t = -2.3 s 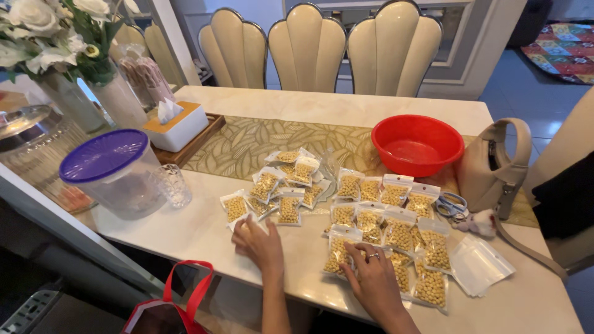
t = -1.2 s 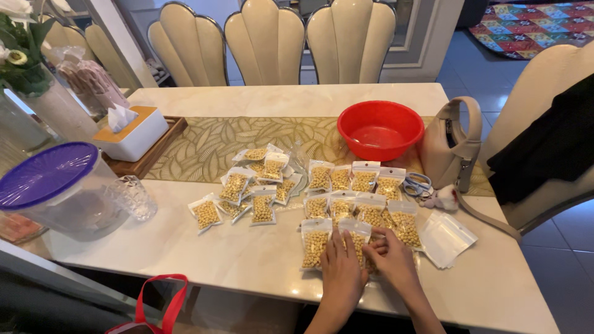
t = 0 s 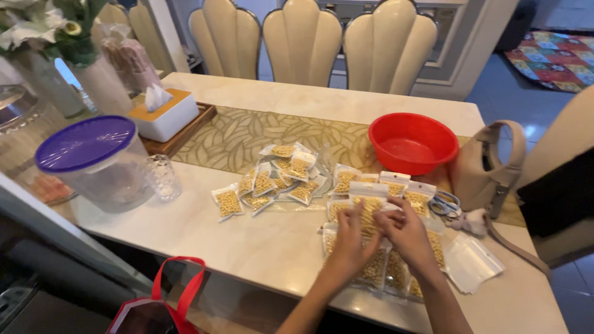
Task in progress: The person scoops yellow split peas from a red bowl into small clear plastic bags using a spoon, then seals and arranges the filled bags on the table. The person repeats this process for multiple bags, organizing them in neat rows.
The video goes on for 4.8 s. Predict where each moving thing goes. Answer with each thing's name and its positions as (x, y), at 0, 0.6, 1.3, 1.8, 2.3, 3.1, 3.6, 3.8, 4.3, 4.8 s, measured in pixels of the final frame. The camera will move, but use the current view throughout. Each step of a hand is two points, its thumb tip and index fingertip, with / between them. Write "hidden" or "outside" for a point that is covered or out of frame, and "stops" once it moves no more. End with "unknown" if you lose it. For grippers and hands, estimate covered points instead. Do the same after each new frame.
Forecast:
small bag of yellow peas: (368, 210) (416, 268) (407, 258) stops
small bag of yellow peas: (263, 181) (263, 181) (262, 174) (256, 173) (380, 195) (439, 273) (441, 269) (441, 275) hidden hidden
small bag of yellow peas: hidden hidden hidden hidden (278, 198) (278, 198) (278, 198) (278, 198) (268, 189) (278, 199)
left hand: (379, 234)/(359, 199) (406, 279)/(406, 260) (283, 187)/(263, 168) (264, 187)/(261, 172) (381, 230)/(376, 203) (416, 288)/(419, 262) (432, 298)/(437, 267) (404, 260)/(404, 238) (277, 192)/(264, 188) (287, 212)/(278, 185)
right hand: (380, 217)/(385, 202) (425, 271)/(433, 267) (310, 199)/(315, 193) (310, 202)/(316, 199) (383, 201)/(379, 200) (443, 281)/(458, 266) (449, 270)/(464, 257) (428, 239)/(435, 228) (313, 197)/(312, 187) (311, 191)/(294, 183)

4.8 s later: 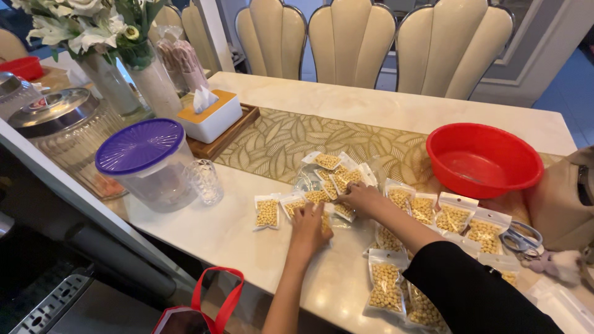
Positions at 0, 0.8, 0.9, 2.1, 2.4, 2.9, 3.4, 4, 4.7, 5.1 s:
small bag of yellow peas: (320, 219) (350, 266) (348, 275) (345, 286) stops
small bag of yellow peas: (344, 211) (355, 216) (352, 233) (353, 237) (353, 237) (353, 237) (353, 237) (353, 237) (353, 237) hidden
small bag of yellow peas: (350, 178) (350, 178) (350, 178) (339, 181) (352, 188) (393, 208) stops
small bag of yellow peas: (316, 197) (316, 197) (316, 197) (316, 197) (316, 197) (316, 197) (316, 197) (316, 197) (338, 211) (360, 229)
small bag of yellow peas: hidden hidden hidden (322, 181) (332, 183) (336, 171) (356, 191) (361, 202) (366, 204) (368, 204)
left hand: (328, 233)/(320, 204) (352, 276)/(340, 247) (349, 287)/(337, 257) (330, 208)/(333, 196) (329, 199)/(330, 194) (334, 187)/(337, 180) (354, 208)/(360, 198) (362, 203)/(353, 196) (347, 221)/(331, 213) (370, 234)/(353, 224)
right hand: (355, 212)/(336, 201) (368, 222)/(352, 211) (364, 230)/(350, 225) (345, 193)/(341, 175) (361, 190)/(347, 182) (355, 184)/(340, 163) (373, 185)/(344, 183) (374, 201)/(362, 189) (370, 189)/(366, 185) (367, 190)/(362, 185)

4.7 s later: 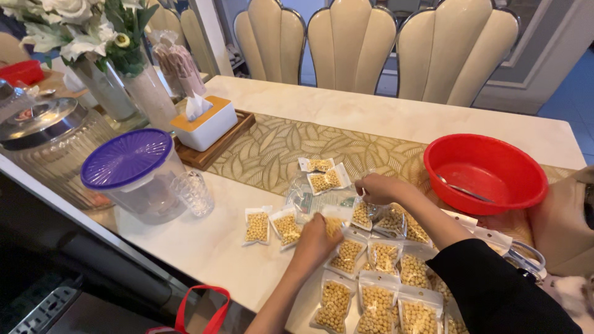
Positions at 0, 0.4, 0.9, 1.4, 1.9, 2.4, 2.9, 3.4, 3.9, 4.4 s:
small bag of yellow peas: (258, 226) (258, 226) (258, 226) (258, 226) (258, 226) (272, 239) hidden hidden hidden hidden
small bag of yellow peas: (287, 227) (287, 227) (287, 222) (333, 284) (304, 277) stops
small bag of yellow peas: (332, 224) (355, 243) (348, 248) stops
small bag of yellow peas: (327, 180) (327, 180) (327, 180) (327, 180) (327, 180) (327, 180) (318, 184) (308, 237) (312, 231) (312, 231)
left hand: (340, 235)/(323, 226) (364, 250)/(346, 238) (306, 235)/(295, 218) (339, 315)/(335, 276) (304, 262)/(293, 249) (279, 252)/(259, 237) (284, 241)/(279, 234) (304, 171)/(300, 158) (320, 173)/(317, 153) (323, 186)/(327, 169)
right hand: (366, 200)/(362, 195) (362, 201)/(358, 195) (361, 205)/(357, 199) (353, 247)/(340, 235) (347, 243)/(339, 235) (342, 205)/(338, 199) (326, 191)/(320, 179) (316, 234)/(301, 231) (346, 228)/(334, 223) (370, 231)/(361, 222)

